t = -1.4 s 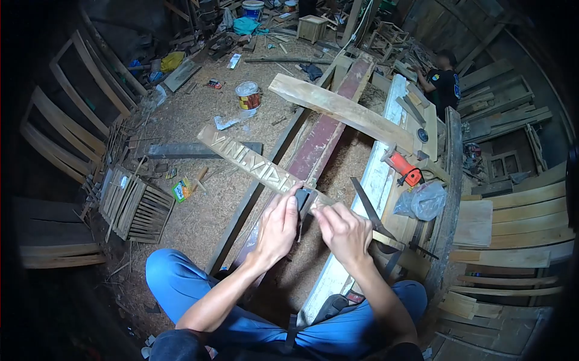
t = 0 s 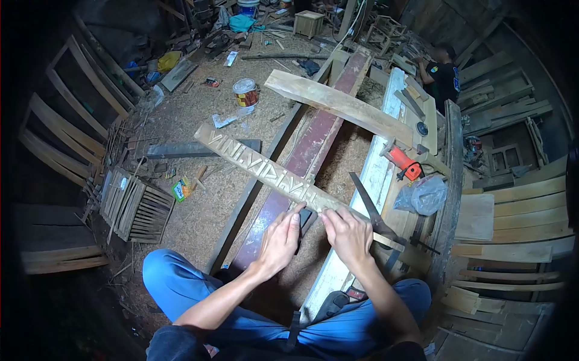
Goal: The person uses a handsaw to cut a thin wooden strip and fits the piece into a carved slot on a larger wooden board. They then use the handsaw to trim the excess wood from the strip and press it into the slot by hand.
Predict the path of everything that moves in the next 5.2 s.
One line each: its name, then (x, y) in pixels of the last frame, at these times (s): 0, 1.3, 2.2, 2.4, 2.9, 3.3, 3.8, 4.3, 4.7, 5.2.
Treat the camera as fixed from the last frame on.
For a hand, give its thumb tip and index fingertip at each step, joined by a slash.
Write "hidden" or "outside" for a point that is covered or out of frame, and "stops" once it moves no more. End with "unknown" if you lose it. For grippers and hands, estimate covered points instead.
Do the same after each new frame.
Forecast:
dark sanding block with sandpaper: (306, 219) (286, 204) (293, 204) (286, 200) (283, 200) (286, 203) (292, 203) (298, 202) (301, 207) (299, 210)
thin pale wooden strip: (376, 237) (347, 202) (318, 210) (323, 239) (294, 255) (343, 248) (356, 240) (348, 257) (358, 243) (360, 247)
left hand: (296, 214)/(301, 201) (292, 207)/(276, 177) (298, 207)/(288, 175) (291, 203)/(281, 171) (282, 200)/(277, 176) (288, 204)/(283, 177) (293, 201)/(289, 177) (290, 193)/(290, 181) (289, 197)/(295, 189) (286, 201)/(292, 190)
right hand: (323, 213)/(328, 211) (338, 206)/(343, 194) (323, 217)/(315, 212) (319, 219)/(306, 209) (304, 221)/(300, 210) (310, 217)/(312, 204) (306, 207)/(314, 213) (296, 218)/(305, 222) (308, 209)/(315, 217) (312, 212)/(318, 220)

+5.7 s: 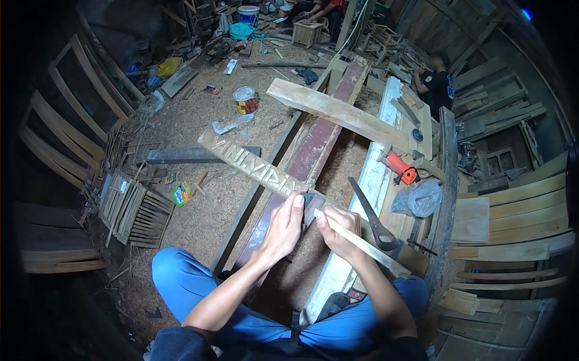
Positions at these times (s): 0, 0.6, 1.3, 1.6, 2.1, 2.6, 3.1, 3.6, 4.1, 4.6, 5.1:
thin pale wooden strip: (365, 245) (354, 259) (374, 244) (355, 258) (375, 222) (368, 238) (363, 224) (362, 228) (363, 236) (365, 234) (369, 238)
right hand: (318, 212)/(324, 218) (309, 220)/(317, 226) (330, 205)/(334, 213) (306, 223)/(316, 228) (343, 205)/(337, 224) (319, 206)/(320, 215) (323, 205)/(324, 214) (320, 205)/(321, 213) (312, 213)/(317, 218) (320, 209)/(321, 215) (317, 214)/(322, 220)

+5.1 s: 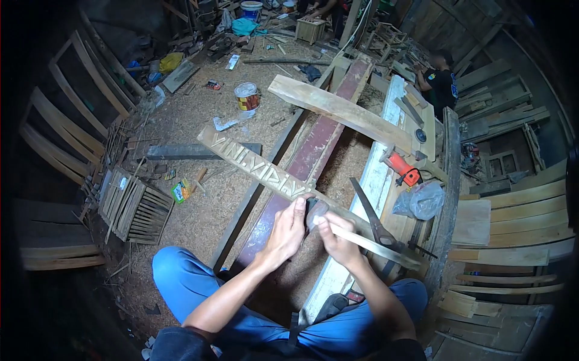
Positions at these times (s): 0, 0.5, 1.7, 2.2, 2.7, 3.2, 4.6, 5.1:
dark sanding block with sandpaper: (315, 212) (310, 217) (313, 219) (313, 219) (314, 217) (318, 215) (307, 203) (312, 211)
thin pale wooden strip: (369, 245) (365, 247) (369, 251) (362, 260) (359, 260) (360, 264) (388, 229) (380, 233)
left hand: (302, 196)/(311, 194) (298, 199)/(306, 198) (301, 201)/(309, 202) (303, 204)/(309, 200) (305, 201)/(310, 195) (309, 205)/(312, 197) (297, 194)/(302, 184) (309, 206)/(307, 185)
right hand: (317, 218)/(321, 225) (314, 222)/(316, 225) (319, 221)/(322, 224) (315, 225)/(319, 228) (316, 222)/(321, 226) (310, 229)/(317, 233) (347, 203)/(340, 215) (333, 208)/(330, 211)

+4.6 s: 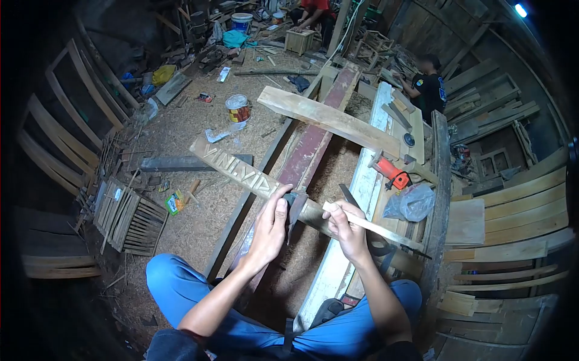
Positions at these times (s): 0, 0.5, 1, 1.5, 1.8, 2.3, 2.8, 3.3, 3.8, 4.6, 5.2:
dark sanding block with sandpaper: (294, 206) (298, 213) (301, 215) (301, 212) (303, 215) (301, 214) (304, 214) (300, 215) (301, 217) (301, 216) (300, 212)
thin pale wooden strip: (374, 227) (365, 231) (362, 235) (356, 231) (359, 233) (354, 238) (359, 244) (352, 240) (358, 229) (362, 221) (347, 243)
left hand: (283, 197)/(289, 188) (294, 207)/(293, 188) (297, 207)/(297, 194) (291, 202)/(294, 194) (293, 203)/(297, 194) (289, 203)/(295, 194) (291, 204)/(296, 193) (288, 204)/(294, 194) (289, 205)/(294, 195) (288, 203)/(295, 197) (286, 202)/(293, 192)
right hand: (332, 204)/(326, 217) (318, 209)/(315, 212) (309, 213)/(314, 215) (302, 214)/(304, 213) (306, 217)/(307, 217) (302, 222)/(303, 220) (301, 224)/(304, 219) (301, 224)/(301, 223) (307, 219)/(305, 218) (308, 215)/(310, 214) (295, 227)/(298, 224)

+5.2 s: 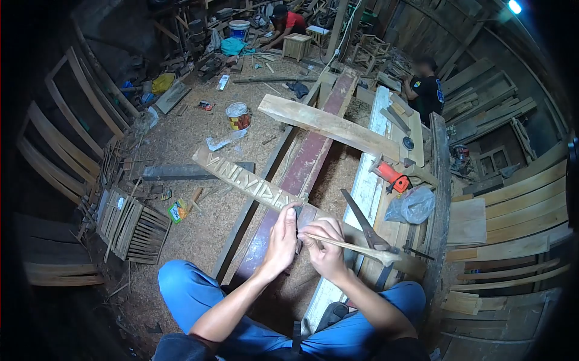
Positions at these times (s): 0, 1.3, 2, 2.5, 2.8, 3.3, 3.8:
thin pale wooden strip: (351, 246) (347, 255) (362, 230) (364, 224) (360, 229) (351, 203) (363, 212)
right hand: (300, 233)/(303, 230) (300, 232)/(304, 231) (313, 220)/(315, 220) (316, 216)/(319, 215) (312, 221)/(314, 218) (324, 208)/(318, 213) (330, 207)/(321, 209)

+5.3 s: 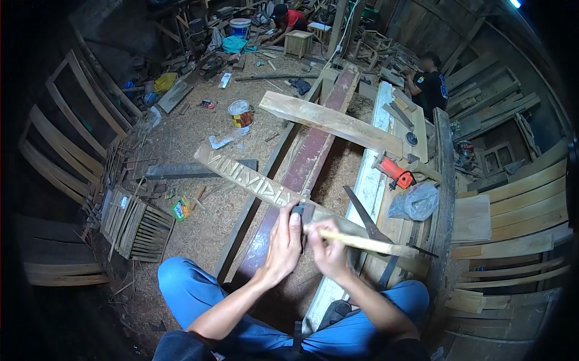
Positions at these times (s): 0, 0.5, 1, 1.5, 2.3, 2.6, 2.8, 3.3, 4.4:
dark sanding block with sandpaper: (303, 216) (303, 217) (303, 217) (306, 221) (306, 223) (330, 233) (352, 235) (368, 229) (352, 260)
thin pale wooden strip: (364, 243) (363, 237) (365, 236) (367, 241) (350, 260) (382, 244) (405, 239) (408, 224) (371, 239)
left hand: (295, 212)/(296, 200) (296, 216)/(296, 203) (296, 215)/(294, 200) (297, 217)/(296, 203) (300, 215)/(299, 199) (324, 229)/(319, 211) (347, 232)/(341, 211) (371, 228)/(362, 211) (355, 263)/(348, 252)
right hand: (311, 227)/(310, 226) (311, 225)/(312, 225) (314, 223)/(314, 223) (314, 233)/(313, 232) (345, 231)/(340, 217) (373, 249)/(372, 236) (393, 247)/(398, 240) (407, 224)/(404, 221) (372, 241)/(372, 235)

